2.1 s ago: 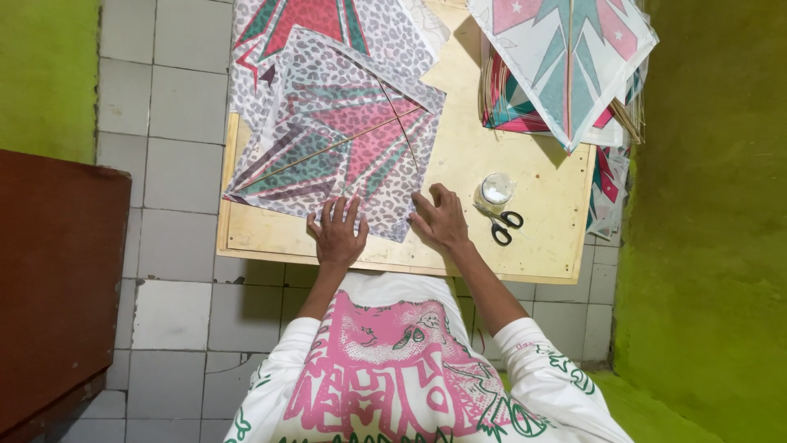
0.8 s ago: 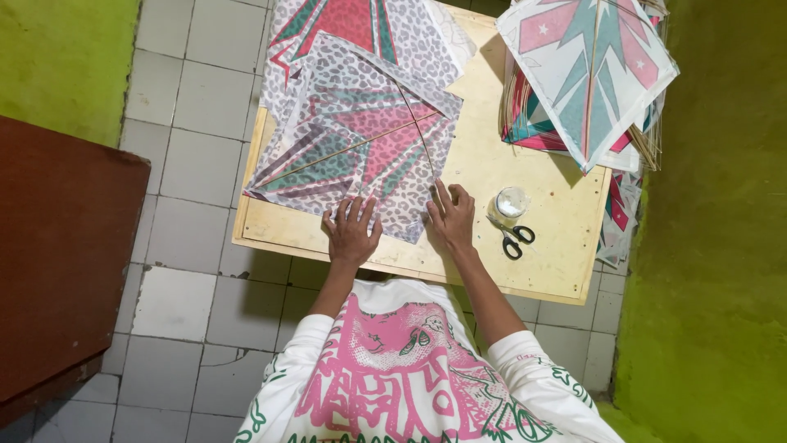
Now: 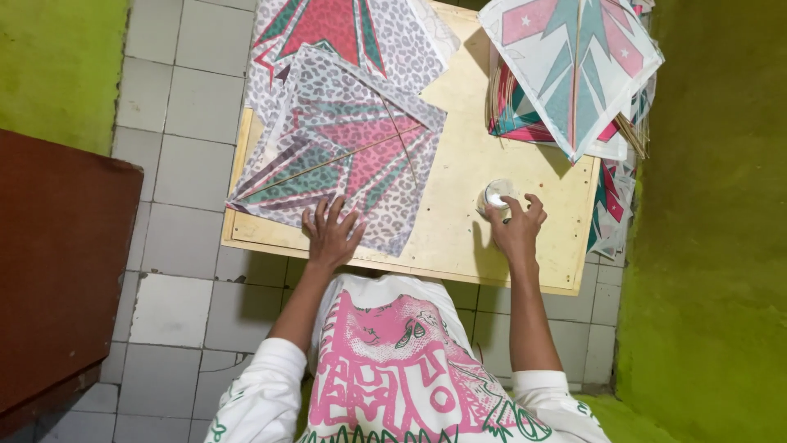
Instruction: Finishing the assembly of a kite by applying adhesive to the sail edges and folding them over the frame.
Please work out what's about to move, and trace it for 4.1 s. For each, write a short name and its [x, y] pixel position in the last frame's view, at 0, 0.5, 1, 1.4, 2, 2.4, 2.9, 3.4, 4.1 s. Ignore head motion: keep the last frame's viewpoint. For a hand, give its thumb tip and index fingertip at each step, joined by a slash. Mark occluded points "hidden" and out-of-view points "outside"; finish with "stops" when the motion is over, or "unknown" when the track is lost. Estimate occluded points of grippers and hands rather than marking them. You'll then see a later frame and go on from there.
small clear jar of white glue: [497, 197] [500, 201] [461, 204] stops
left hand: [363, 225]/[356, 216] [373, 213]/[364, 186] stops
right hand: [488, 211]/[504, 202] [489, 212]/[499, 210] [456, 214]/[469, 195] [397, 241]/[402, 219] [395, 241]/[398, 219] [394, 234]/[398, 214] [396, 232]/[398, 212] [395, 233]/[400, 212] [394, 227]/[407, 204]

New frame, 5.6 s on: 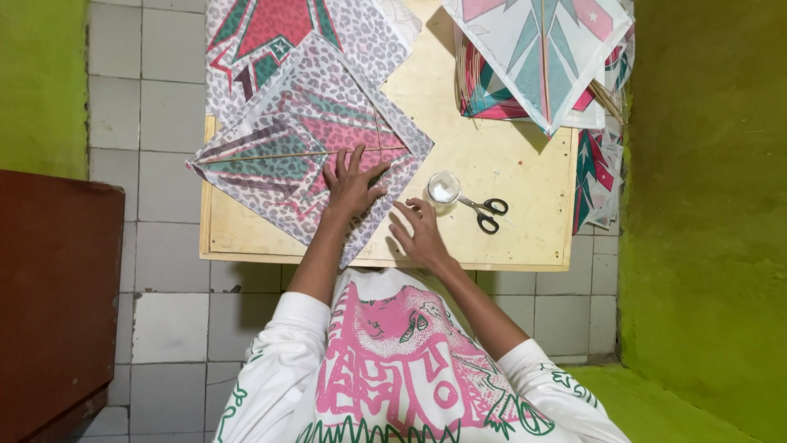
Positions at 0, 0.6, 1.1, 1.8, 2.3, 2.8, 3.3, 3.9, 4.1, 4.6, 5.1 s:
right hand: [393, 225]/[396, 203] [378, 232]/[384, 211] [377, 232]/[386, 212] [376, 228]/[381, 208] [378, 223]/[387, 203] [378, 222]/[388, 205] [379, 227]/[389, 208] [432, 199]/[448, 198] [432, 198]/[448, 201] [430, 205]/[446, 190] [383, 229]/[385, 206]

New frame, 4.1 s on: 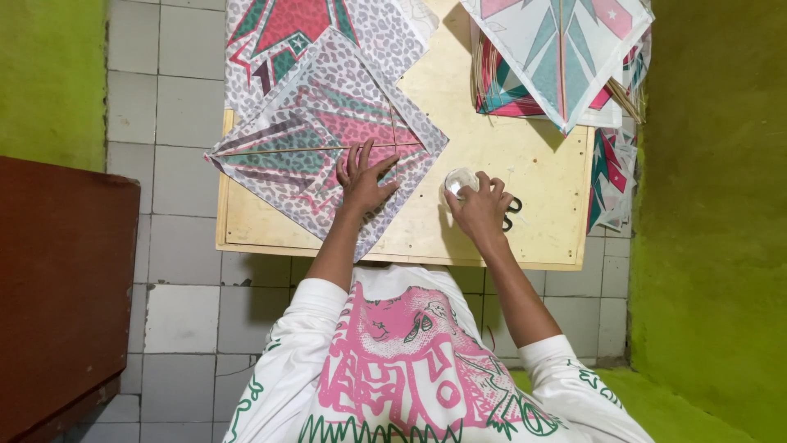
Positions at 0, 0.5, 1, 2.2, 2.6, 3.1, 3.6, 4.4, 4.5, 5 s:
right hand: [445, 194]/[461, 197] [443, 200]/[459, 185] [396, 224]/[398, 201] [450, 200]/[469, 188] [456, 204]/[464, 200] [409, 224]/[409, 198] [406, 235]/[393, 210] [416, 222]/[409, 193] [412, 227]/[403, 199] [405, 227]/[396, 202]

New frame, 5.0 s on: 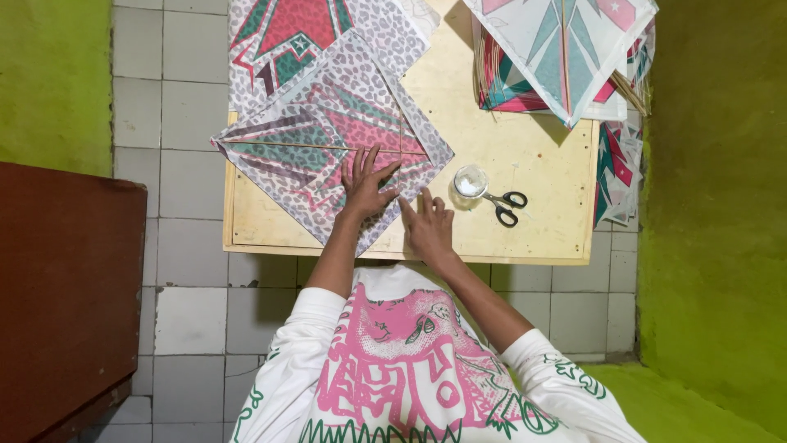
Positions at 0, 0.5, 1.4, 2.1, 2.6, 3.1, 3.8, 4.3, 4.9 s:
right hand: [411, 224]/[401, 199] [427, 208]/[424, 182] [465, 196]/[472, 192] [421, 226]/[411, 197] [422, 221]/[412, 195] [451, 208]/[455, 186] [464, 201]/[476, 188] [430, 214]/[436, 194] [414, 225]/[404, 203]

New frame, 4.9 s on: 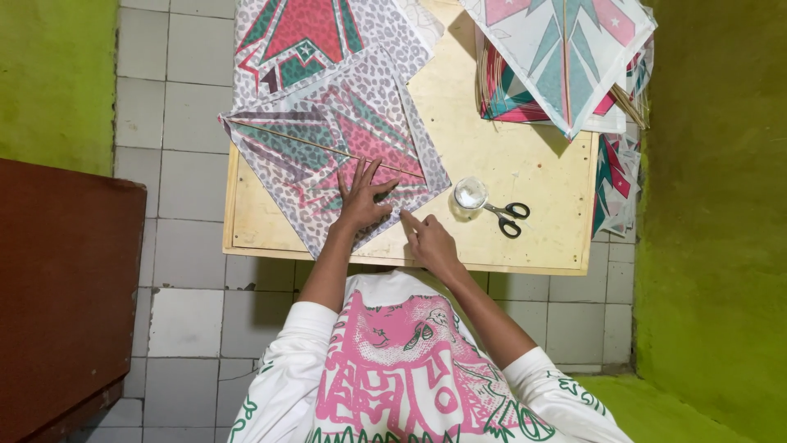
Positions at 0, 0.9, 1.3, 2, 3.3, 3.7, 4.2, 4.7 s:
right hand: [415, 232]/[405, 210] [412, 229]/[402, 206] [412, 233]/[402, 209] [416, 230]/[406, 206] [461, 206]/[473, 203] [462, 209]/[476, 196] [415, 222]/[426, 200] [413, 222]/[422, 204]

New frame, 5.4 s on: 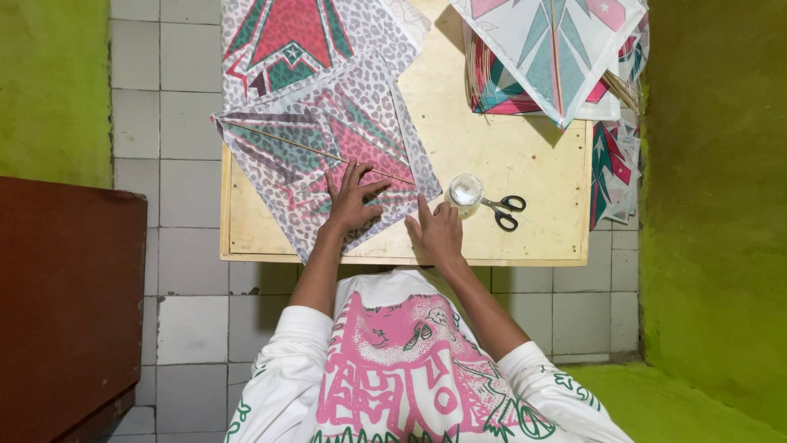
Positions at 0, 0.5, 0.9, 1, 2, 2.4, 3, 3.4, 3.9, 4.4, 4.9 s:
left hand: [383, 212]/[391, 184] [384, 211]/[391, 182] [383, 212]/[391, 184] [386, 207]/[392, 185] [406, 198]/[420, 181] stops
right hand: [407, 218]/[420, 198] [417, 217]/[432, 199] [446, 211]/[457, 197] [456, 209]/[472, 195] [429, 215]/[435, 198] [416, 215]/[423, 200] [427, 211]/[435, 198] [427, 210]/[437, 199] [436, 206]/[442, 199] [414, 215]/[420, 204] [411, 217]/[418, 201]

